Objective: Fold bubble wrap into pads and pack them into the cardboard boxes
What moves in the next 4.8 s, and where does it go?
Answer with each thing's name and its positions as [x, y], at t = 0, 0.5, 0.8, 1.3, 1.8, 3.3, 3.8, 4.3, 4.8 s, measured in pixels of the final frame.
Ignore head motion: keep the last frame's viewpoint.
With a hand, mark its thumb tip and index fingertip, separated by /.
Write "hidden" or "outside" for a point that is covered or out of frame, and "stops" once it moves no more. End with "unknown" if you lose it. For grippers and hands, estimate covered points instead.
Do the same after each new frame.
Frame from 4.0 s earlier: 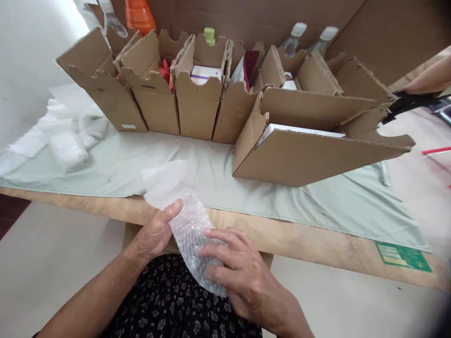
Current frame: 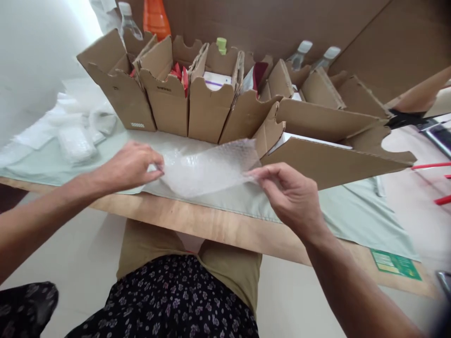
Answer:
clear bubble wrap sheet: [206, 169] [180, 159] [182, 175] [180, 178] [180, 178] [180, 178] [180, 178] [180, 178] [185, 178]
left hand: [163, 166]/[160, 168] [130, 179]/[129, 185] [133, 205]/[136, 188] [173, 190]/[176, 171] [183, 184]/[186, 167] [189, 189]/[199, 169] [186, 181]/[193, 162] [159, 206]/[164, 188] [142, 201]/[151, 190]
right hand: [262, 175]/[255, 176] [237, 194]/[231, 193] [232, 214]/[227, 205] [193, 179]/[191, 165] [194, 171]/[193, 162] [143, 215]/[150, 193] [149, 231]/[158, 192] [212, 222]/[207, 202] [240, 203]/[233, 204]

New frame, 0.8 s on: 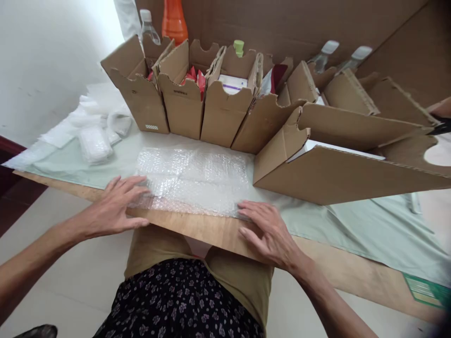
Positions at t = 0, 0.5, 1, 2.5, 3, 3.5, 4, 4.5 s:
clear bubble wrap sheet: [194, 178] [192, 182] [192, 182] [192, 182] [192, 182] [192, 182] [198, 181] [199, 189]
left hand: [145, 205]/[148, 189] [184, 193]/[187, 172] [194, 186]/[197, 169] [201, 193]/[212, 173] [198, 184]/[205, 165] [170, 208]/[175, 190] [153, 202]/[163, 191] [144, 186]/[139, 187]
right hand: [245, 222]/[240, 211] [204, 182]/[202, 167] [206, 173]/[205, 164] [157, 219]/[163, 196] [162, 236]/[172, 196] [224, 229]/[220, 208] [255, 211]/[247, 212] [251, 221]/[257, 192]

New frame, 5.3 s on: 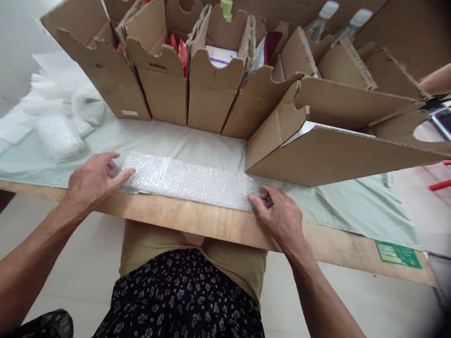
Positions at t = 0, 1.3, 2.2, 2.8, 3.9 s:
clear bubble wrap sheet: [189, 181] [223, 204] [215, 181] [216, 181] [216, 196]
left hand: [131, 169]/[121, 160] [198, 225]/[210, 196] [201, 219]/[203, 208] [198, 196]/[199, 186] [202, 193]/[202, 180]
right hand: [250, 193]/[256, 189] [238, 255]/[223, 236] [224, 217]/[216, 213] [221, 213]/[217, 202] [223, 213]/[224, 195]

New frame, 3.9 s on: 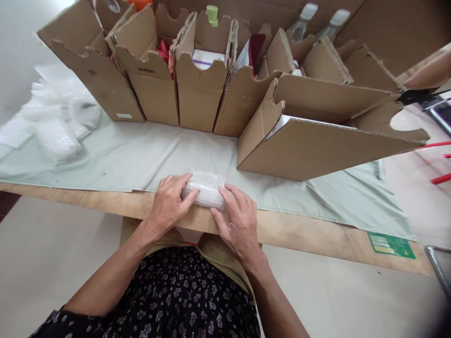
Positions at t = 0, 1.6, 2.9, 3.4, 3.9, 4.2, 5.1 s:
clear bubble wrap sheet: [205, 190] outside hidden hidden [251, 158] [179, 104] hidden
cardboard box with white carton: [321, 133] [321, 133] [321, 133] [321, 133] [349, 161] [272, 96] outside
left hand: [194, 188]/[193, 176] [219, 200]/[224, 183] [222, 205]/[231, 201] [240, 184]/[240, 155] [249, 199]/[239, 164] [203, 171]/[181, 133] [381, 276]/[405, 215]
right hand: [214, 207]/[214, 190] outside unknown

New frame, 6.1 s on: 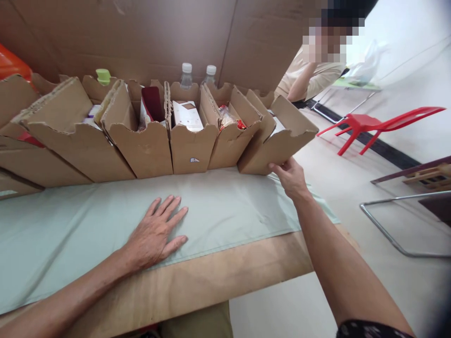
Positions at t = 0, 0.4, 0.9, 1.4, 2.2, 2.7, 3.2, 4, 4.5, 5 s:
cardboard box with white carton: [278, 139] [263, 124] stops
cardboard box with snack packets: [231, 130] [231, 130] [246, 152] [316, 216] [208, 161] stops
clear bubble wrap sheet: outside outside outside outside outside outside outside [101, 270] outside [65, 309]
left hand: [185, 235]/[187, 209] [185, 235]/[187, 209] [184, 236]/[185, 210] [227, 255]/[220, 201] [110, 274]/[115, 242] outside outside [5, 318]/outside outside/[34, 242] outside
right hand: [269, 164]/[272, 156] [268, 166]/[270, 154] [264, 177]/[259, 179] [336, 270]/[327, 247] [210, 241]/[211, 223] unknown

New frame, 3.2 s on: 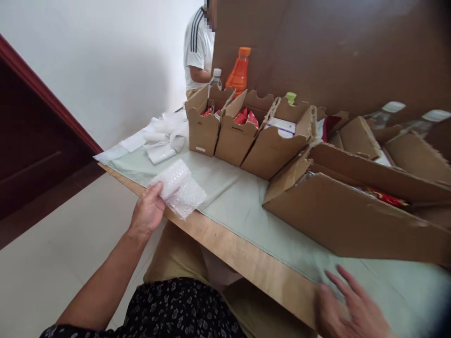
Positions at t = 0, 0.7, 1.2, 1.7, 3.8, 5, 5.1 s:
clear bubble wrap sheet: [178, 188] [255, 237] [265, 275] [248, 245] [208, 174] [173, 158] [170, 160]
left hand: [162, 177]/[166, 177] [232, 227]/[221, 193] [236, 235]/[229, 192] [196, 207]/[204, 199] unknown
right hand: [309, 285]/[309, 270] [271, 241]/[262, 238] unknown

